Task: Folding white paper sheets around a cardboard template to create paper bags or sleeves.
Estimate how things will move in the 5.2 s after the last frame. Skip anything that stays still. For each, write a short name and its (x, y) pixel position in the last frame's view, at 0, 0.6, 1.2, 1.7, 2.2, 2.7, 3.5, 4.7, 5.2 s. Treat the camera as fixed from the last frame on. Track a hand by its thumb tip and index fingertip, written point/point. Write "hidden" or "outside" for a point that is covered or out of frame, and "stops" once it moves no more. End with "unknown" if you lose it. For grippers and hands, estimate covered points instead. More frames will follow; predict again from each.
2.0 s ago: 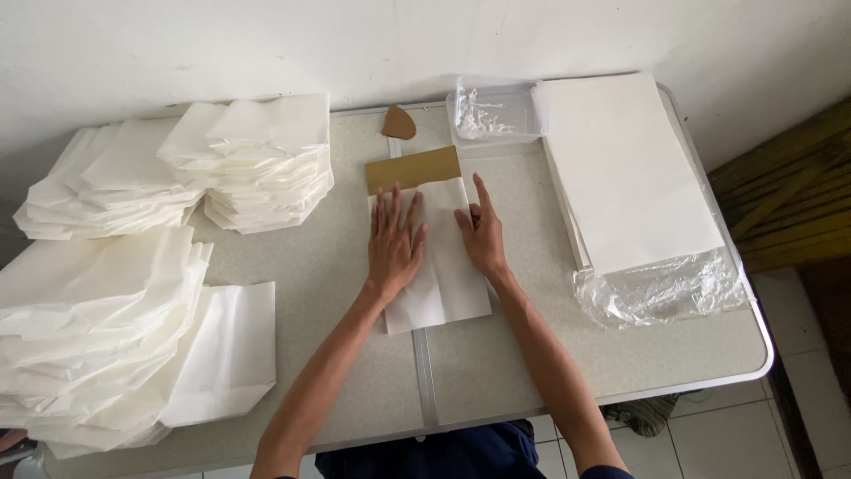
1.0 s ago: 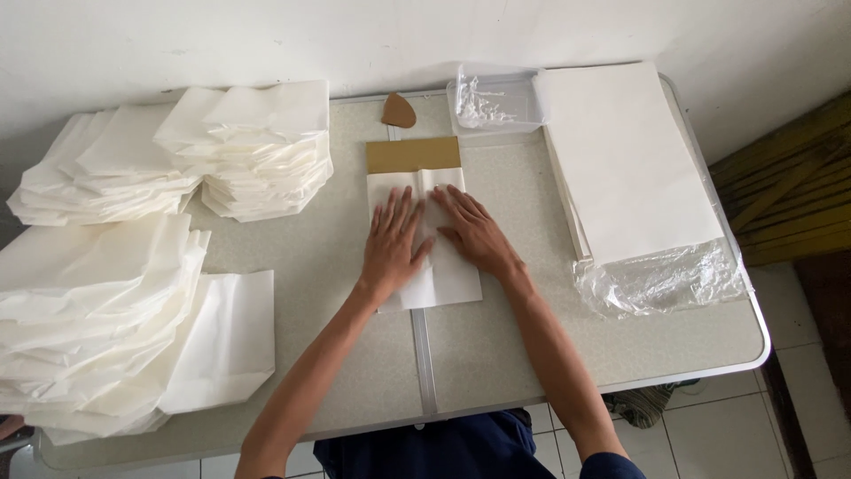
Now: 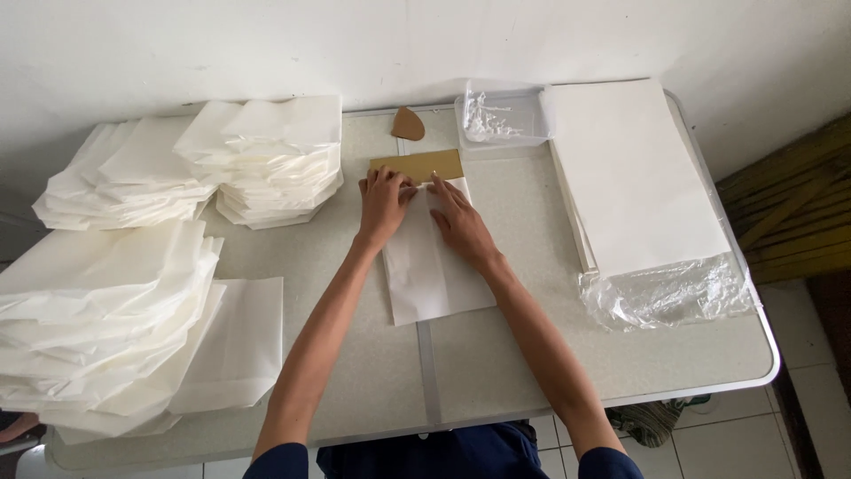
left hand: (416, 189)/(409, 187) (417, 188)/(416, 178) (417, 188)/(418, 184) (421, 194)/(417, 180) (433, 235)/(417, 197) (435, 250)/(429, 228) (462, 215)/(474, 192) (457, 206)/(473, 182) (424, 200)/(430, 183)
right hand: (433, 212)/(432, 174) (436, 210)/(436, 172) (430, 214)/(434, 171) (435, 213)/(439, 169) (425, 228)/(425, 187) (459, 288)/(450, 245) (476, 231)/(480, 181) (458, 360)/(448, 306) (460, 267)/(447, 239)

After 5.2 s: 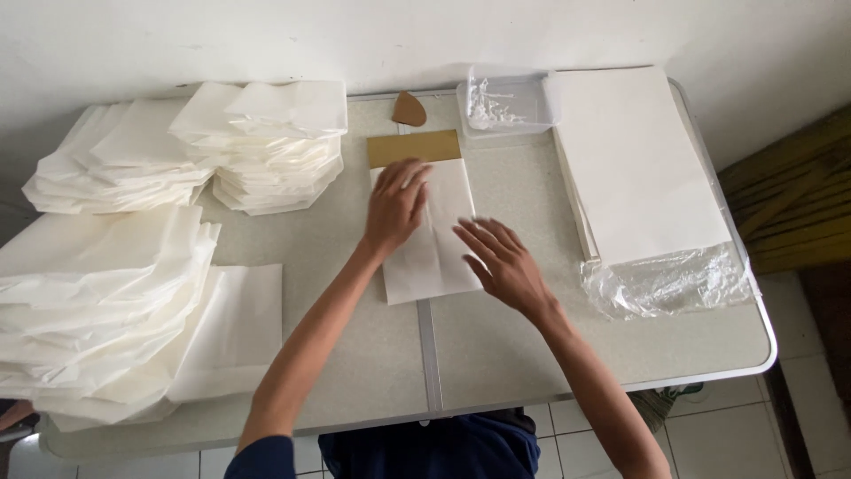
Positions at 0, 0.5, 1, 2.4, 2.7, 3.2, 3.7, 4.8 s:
left hand: (425, 187)/(432, 169) (420, 223)/(411, 183) (386, 252)/(404, 218) (366, 234)/(388, 236) (374, 242)/(384, 241) (377, 247)/(387, 240) (378, 251)/(389, 234) (395, 261)/(390, 238)
right hand: (462, 255)/(449, 226) (436, 295)/(432, 227) (432, 312)/(421, 239) (419, 264)/(381, 220) (413, 269)/(376, 241) (403, 267)/(374, 257) (415, 243)/(371, 207) (415, 231)/(376, 217)

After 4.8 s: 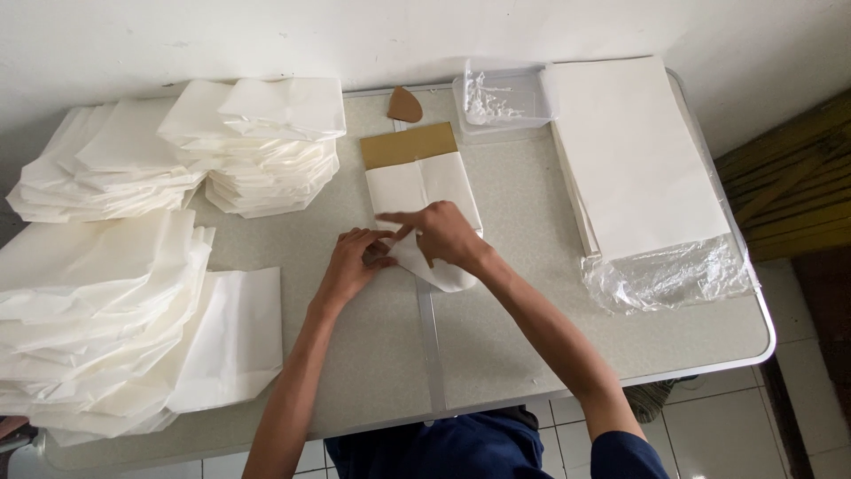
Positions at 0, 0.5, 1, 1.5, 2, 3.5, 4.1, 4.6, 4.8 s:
left hand: (399, 261)/(394, 239) (403, 258)/(398, 247) (407, 259)/(397, 243) (410, 233)/(404, 226) (409, 232)/(402, 226) (409, 234)/(399, 228) (420, 222)/(413, 217) (425, 195)/(430, 198) (444, 202)/(434, 204)
right hand: (419, 231)/(379, 218) (429, 255)/(393, 208) (431, 233)/(410, 189) (433, 229)/(426, 180) (435, 231)/(433, 177) (425, 205)/(414, 177) (455, 229)/(448, 196) (457, 223)/(456, 195) (457, 223)/(457, 195)

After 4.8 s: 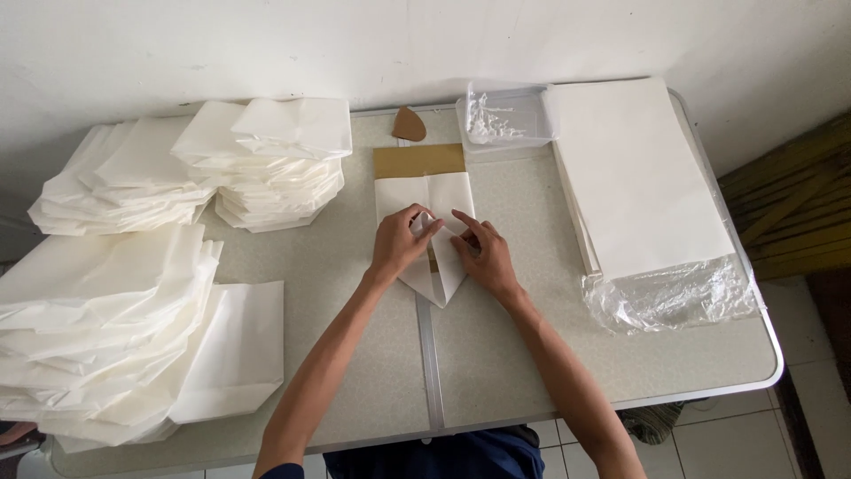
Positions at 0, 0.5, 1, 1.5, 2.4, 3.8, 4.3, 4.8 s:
left hand: (442, 220)/(433, 220) (438, 212)/(430, 220) (435, 209)/(427, 214) (406, 208)/(405, 205) (448, 289)/(429, 228) (420, 240)/(412, 229) (416, 242)/(412, 227) (421, 242)/(425, 234)
right hand: (456, 240)/(456, 212) (462, 250)/(457, 220) (463, 241)/(461, 213) (463, 238)/(458, 212) (452, 267)/(437, 232) (437, 306)/(431, 237) (443, 268)/(435, 232) (448, 244)/(440, 219)

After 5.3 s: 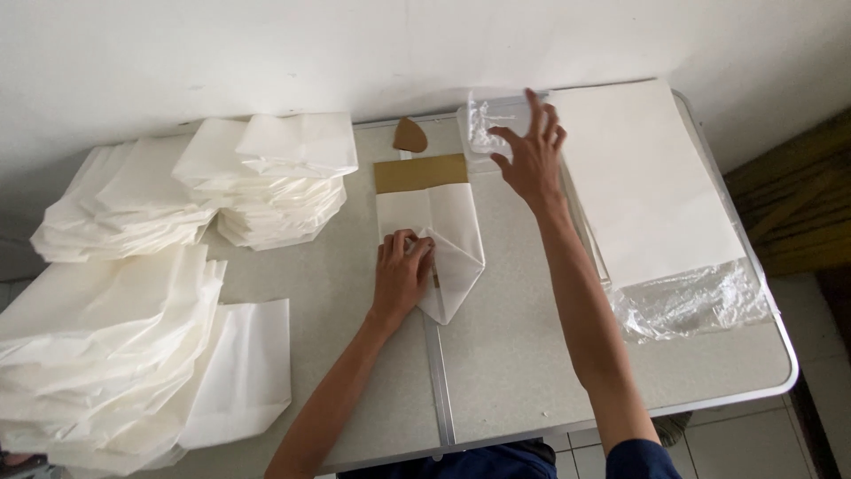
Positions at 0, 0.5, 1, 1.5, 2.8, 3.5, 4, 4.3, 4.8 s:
left hand: (431, 253)/(430, 247) (428, 252)/(429, 247) (430, 251)/(429, 249) (434, 254)/(432, 250) (410, 261)/(403, 240) (418, 260)/(418, 244) (420, 265)/(425, 262) (419, 269)/(425, 267) (427, 267)/(427, 237)
right hand: (493, 152)/(492, 133) (489, 149)/(488, 135) (458, 213)/(452, 207) (457, 233)/(434, 235) (455, 241)/(445, 212) (448, 255)/(453, 217) (455, 258)/(444, 229) (457, 258)/(442, 230) (440, 277)/(439, 229)

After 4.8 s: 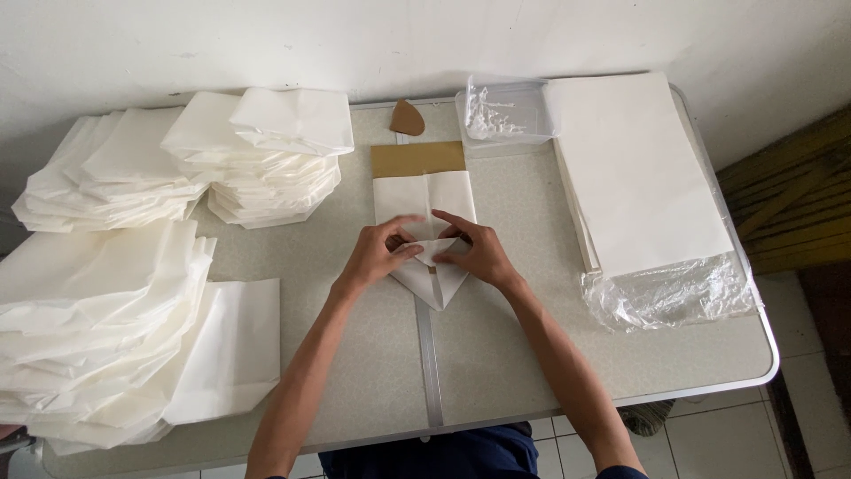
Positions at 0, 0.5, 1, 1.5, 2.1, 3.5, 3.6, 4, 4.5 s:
white paper sheet folded into a bag: (425, 234) (425, 235) (425, 234) (426, 230) (425, 230) (424, 228) (424, 228) (424, 230) (420, 215)
brown cardboard template: (418, 160) (418, 159) (418, 158) (416, 155) (417, 154) (414, 152) (414, 152) (415, 154) (408, 141)
left hand: (422, 251)/(423, 221) (421, 252)/(423, 220) (428, 241)/(428, 233) (431, 246)/(427, 224) (436, 255)/(428, 218) (430, 240)/(432, 229) (430, 240)/(432, 230) (431, 240)/(432, 231) (428, 228)/(426, 216)
right hand: (435, 261)/(435, 213) (441, 246)/(439, 210) (435, 245)/(432, 218) (437, 240)/(433, 217) (441, 237)/(443, 202) (454, 129)/(468, 115) (457, 130)/(470, 117) (457, 137)/(474, 108) (458, 256)/(439, 256)

